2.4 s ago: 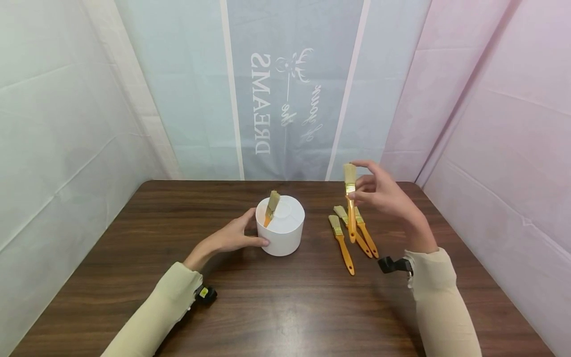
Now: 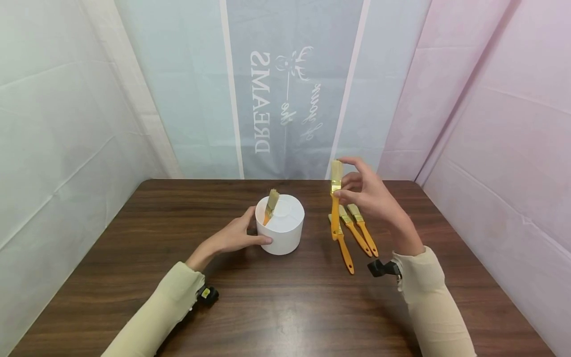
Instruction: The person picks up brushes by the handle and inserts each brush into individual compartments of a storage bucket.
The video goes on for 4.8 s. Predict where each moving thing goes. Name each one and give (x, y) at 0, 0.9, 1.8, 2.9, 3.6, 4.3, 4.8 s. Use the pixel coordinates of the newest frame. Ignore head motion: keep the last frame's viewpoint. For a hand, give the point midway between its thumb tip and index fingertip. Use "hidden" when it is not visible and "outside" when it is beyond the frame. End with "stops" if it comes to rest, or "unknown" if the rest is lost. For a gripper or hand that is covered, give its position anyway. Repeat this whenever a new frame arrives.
paintbrush with orange handle: (335, 199) (326, 202) (318, 202) (312, 193) (312, 190) stops
right hand: (341, 177) (330, 180) (323, 179) (323, 172) (326, 168) (324, 169) (321, 171)

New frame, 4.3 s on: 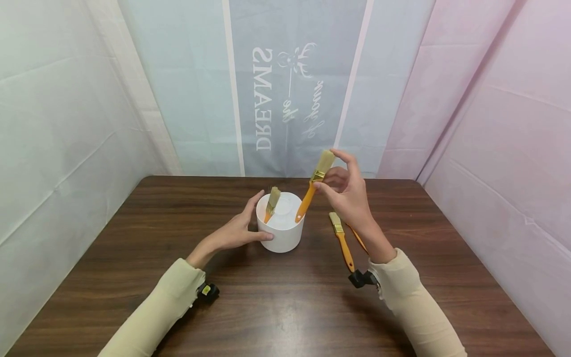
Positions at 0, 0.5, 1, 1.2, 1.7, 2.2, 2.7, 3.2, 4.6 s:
paintbrush with orange handle: (312, 187) (311, 188) (309, 190) (309, 190) (308, 191) (306, 193) (305, 193) (304, 195) (301, 198)
right hand: (326, 167) (324, 169) (321, 170) (320, 172) (318, 172) (316, 175) (315, 176) (313, 177) (308, 181)

